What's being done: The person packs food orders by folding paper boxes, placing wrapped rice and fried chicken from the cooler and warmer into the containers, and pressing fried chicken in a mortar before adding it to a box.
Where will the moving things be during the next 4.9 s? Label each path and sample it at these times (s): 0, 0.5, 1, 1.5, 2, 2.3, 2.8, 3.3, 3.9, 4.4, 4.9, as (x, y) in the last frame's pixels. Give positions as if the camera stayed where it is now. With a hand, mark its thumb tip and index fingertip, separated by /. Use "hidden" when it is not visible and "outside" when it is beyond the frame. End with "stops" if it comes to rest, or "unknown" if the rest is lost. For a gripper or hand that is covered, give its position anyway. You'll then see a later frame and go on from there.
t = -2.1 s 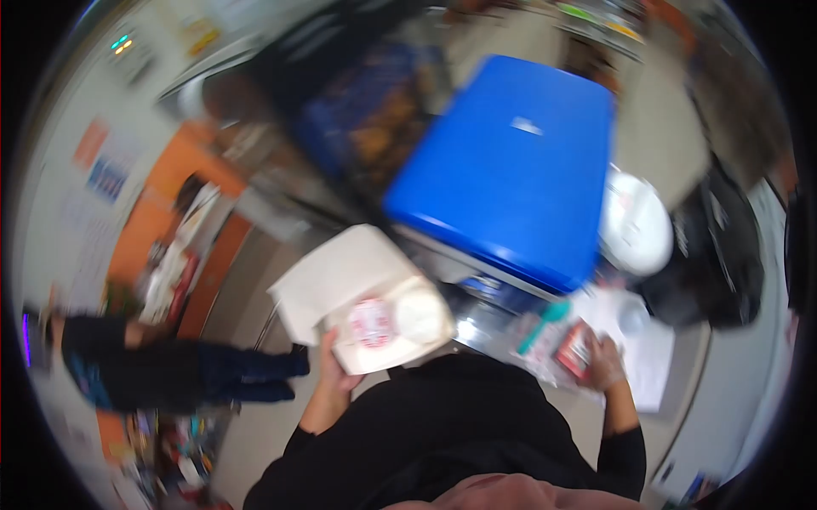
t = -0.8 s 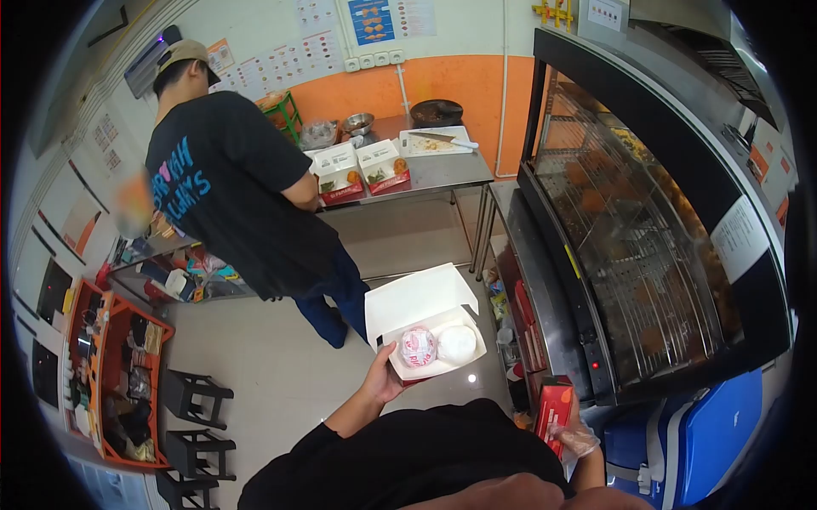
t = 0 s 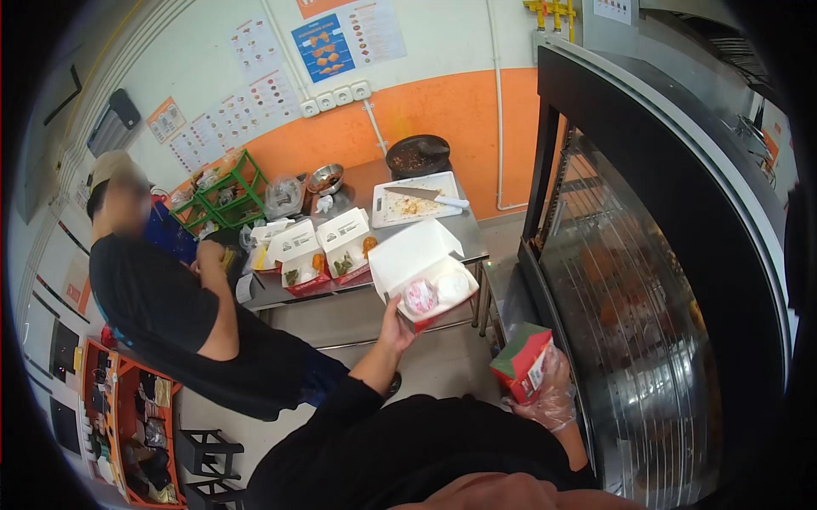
red and white paper meal box: (424, 278) (424, 227) (422, 215) stops
red and white paper meal box: (523, 362) (521, 321) (496, 259) (492, 275) (479, 280) (476, 273) (449, 279) (452, 287) (501, 306) (470, 259) (490, 287)
rice ball in pink printed wrapper: (420, 297) (420, 238) (416, 231) stops
white rice ball: (452, 287) (443, 233) (439, 226) stops
left hand: (399, 293)/(417, 288) (407, 230)/(420, 233) (456, 255)/(462, 237) (445, 245)/(476, 242) (446, 239)/(484, 242) (423, 243)/(454, 248) (394, 250)/(416, 239) (434, 235)/(458, 234) (468, 274)/(476, 273) (443, 260)/(456, 258) (460, 271)/(474, 272)
right hand: (508, 401)/(551, 346) (541, 308)/(541, 315) (476, 286)/(521, 241) (524, 295)/(517, 279) (517, 289)/(513, 284) (519, 280)/(520, 270) (490, 315)/(480, 295) (485, 341)/(469, 326) (545, 302)/(549, 284) (509, 308)/(536, 289) (525, 304)/(530, 290)

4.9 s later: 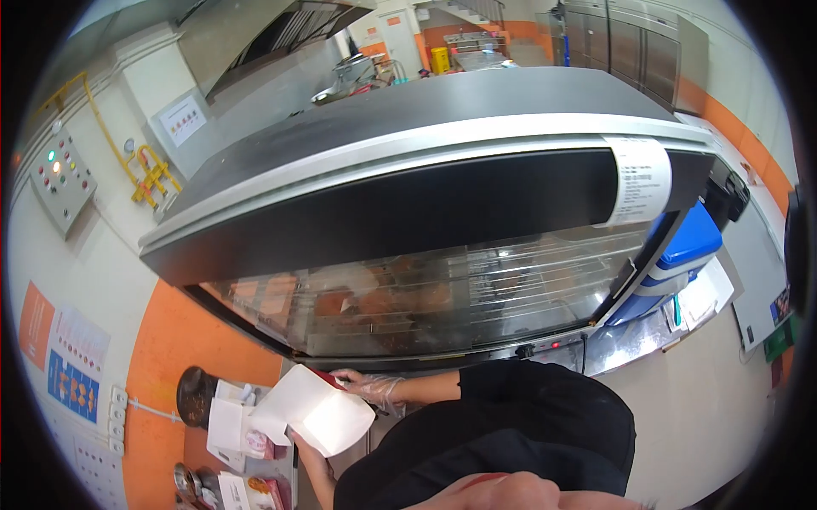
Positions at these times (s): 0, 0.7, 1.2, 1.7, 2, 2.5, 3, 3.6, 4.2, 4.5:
red and white paper meal box: (314, 411) (317, 405) (312, 399) (317, 397) (318, 395) (318, 394) (318, 393) (335, 399) (295, 479) outside
left hand: (291, 429)/(300, 415) (298, 434)/(314, 423) (298, 431)/(311, 419) (302, 428)/(311, 418) (300, 427)/(311, 416) (300, 426)/(313, 416) (300, 424)/(313, 415) (309, 430)/(322, 421) outside/(293, 506) outside
right hand: (336, 388)/(330, 376) (344, 391)/(337, 374) (344, 386)/(347, 372) (347, 374)/(346, 371) (348, 375)/(346, 370) (349, 374)/(345, 376) (349, 373)/(346, 374) (356, 373)/(355, 380) (314, 424)/(315, 417) (252, 434)/(238, 422)

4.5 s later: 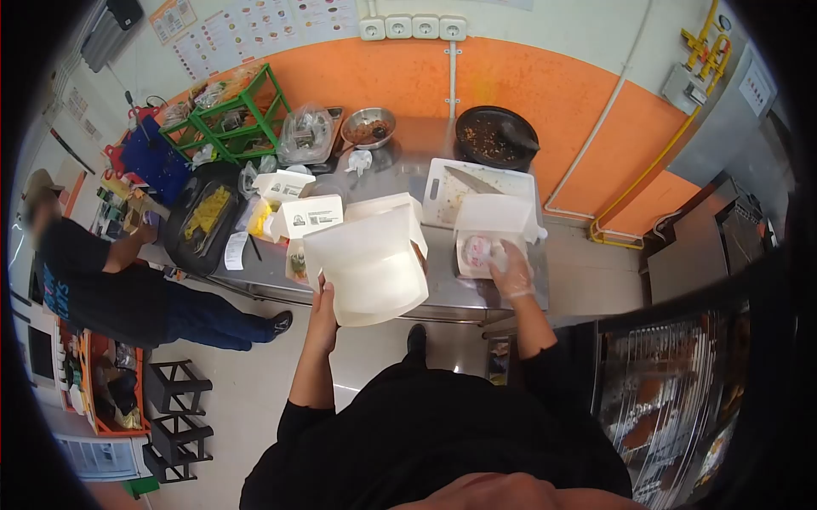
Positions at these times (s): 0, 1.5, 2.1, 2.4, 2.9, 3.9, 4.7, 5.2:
red and white paper meal box: (368, 263) (393, 105) (377, 162) stops
rice ball in pink printed wrapper: (477, 251) (394, 128) (383, 179) stops
sliding glass warmer door: hidden hidden hidden hidden hidden hidden outside (627, 489)
left hand: (329, 282)/(331, 267) (341, 109)/(358, 117) (298, 259)/(282, 247) (298, 270)/(284, 257) (434, 257)/(448, 244) (516, 302)/(532, 281) (644, 408)/(662, 377) (660, 369)/(665, 332)
right hand: (493, 260)/(505, 238) (414, 104)/(415, 104) (398, 163)/(400, 174) (421, 140)/(423, 148) (496, 271)/(494, 243) outside unknown

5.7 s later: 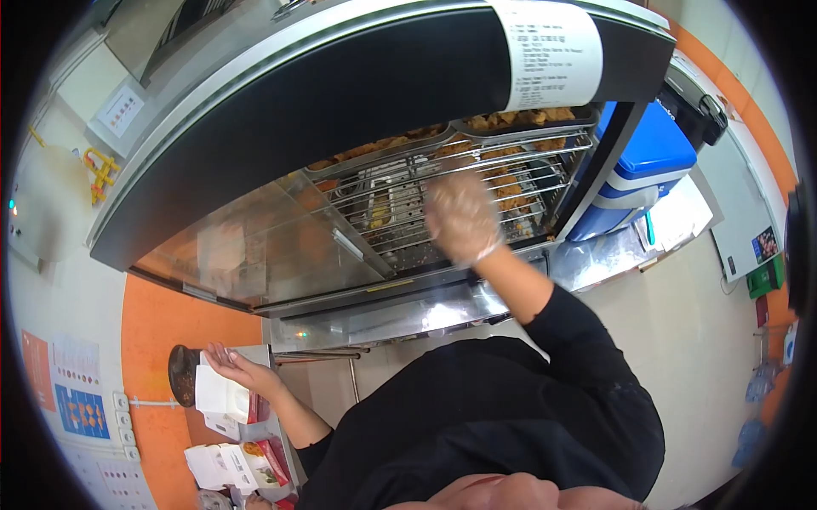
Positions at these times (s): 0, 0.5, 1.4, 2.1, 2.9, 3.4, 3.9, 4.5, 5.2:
sliding glass warmer door: (281, 249) (281, 249) (281, 249) (281, 249) (281, 249) (281, 249) (281, 249) (315, 245) (485, 188)
fried chicken drumstick: hidden hidden (207, 370) (178, 396) hidden hidden hidden hidden hidden
large fried chicken piece: hidden hidden hidden hidden hidden hidden hidden (553, 245) (647, 242)
left hand: (228, 356)/(205, 350) (291, 355)/(271, 345) outside (346, 493)/(348, 493) (298, 506)/(292, 504) (386, 419)/(384, 416) (368, 247)/(328, 244) (404, 246)/(365, 237) (578, 231)/(564, 189)
right hand: (431, 214)/(431, 195) (445, 168)/(445, 145) (219, 384)/(202, 359) (178, 398)/(173, 388) (278, 398)/(261, 392) (524, 163)/(526, 136) (533, 138)/(515, 117) (562, 255)/(552, 228) (666, 248)/(632, 218)

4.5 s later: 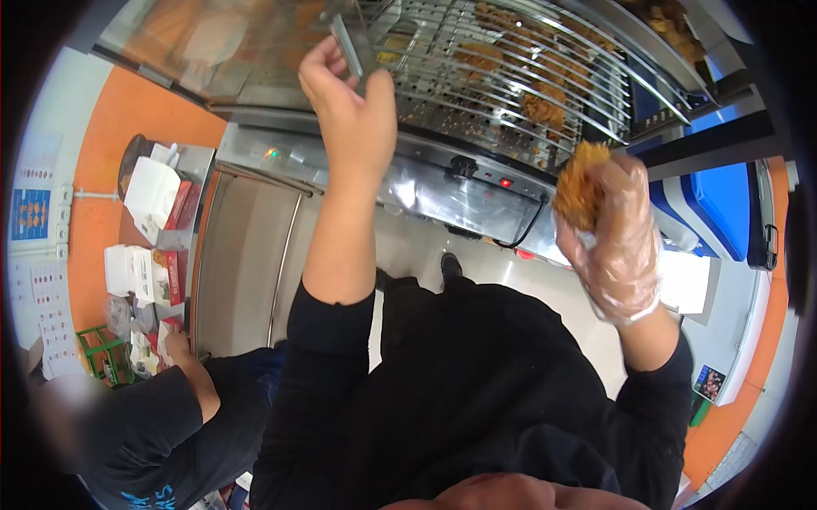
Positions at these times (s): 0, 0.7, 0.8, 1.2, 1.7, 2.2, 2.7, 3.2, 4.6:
sliding glass warmer door: (287, 45) (528, 67) (549, 77) (501, 82) (477, 56) (304, 51) stops
large fried chicken piece: (582, 186) (679, 289) (669, 292) (619, 254) (568, 210) (541, 60) (416, 9) stops
left hand: (379, 73)/(336, 43) (608, 203)/(626, 143) (617, 220)/(640, 157) (514, 207)/(523, 159) (407, 202)/(403, 160) (329, 123)/(313, 74) (337, 138)/(331, 93) (344, 158)/(343, 115) (374, 180)/(380, 142)
right hand: (577, 212)/(592, 166) (686, 315)/(674, 245) (680, 317)/(667, 247) (637, 283)/(641, 185) (570, 245)/(612, 143) (525, 100)/(544, 40) (441, 20)/(455, 1) outside (544, 47)/(533, 16)

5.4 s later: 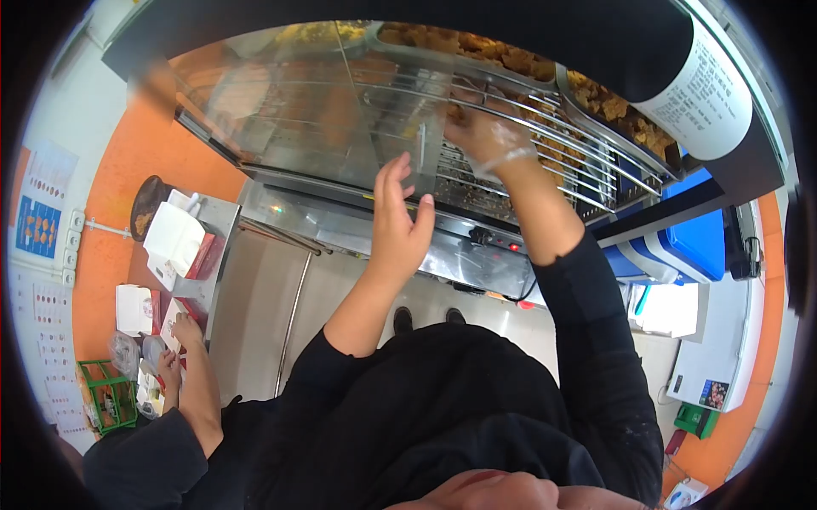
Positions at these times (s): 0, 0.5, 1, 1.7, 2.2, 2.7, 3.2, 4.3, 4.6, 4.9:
sliding glass warmer door: (345, 115) (382, 150) (466, 192) (282, 180) hidden hidden hidden hidden hidden hidden
large fried chicken piece: (457, 115) (593, 282) (578, 290) (215, 261) (138, 224) (110, 190) (109, 189) (90, 234) stops
left hand: (426, 198)/(410, 157) (473, 211)/(457, 166) (520, 269)/(535, 233) (346, 431)/(350, 431) (351, 401)/(360, 399) (300, 369)/(313, 360) (269, 376)/(289, 369) (284, 411)/(290, 416) (291, 409)/(294, 412) (277, 413)/(283, 417)
right hand: (444, 123)/(451, 86) (612, 278)/(603, 233) (590, 275)/(568, 238) (222, 241)/(215, 230) (139, 207)/(138, 208) (110, 177)/(110, 180) (112, 176)/(110, 179) (91, 224)/(94, 219) (92, 225)/(94, 222) (92, 227)/(94, 227)

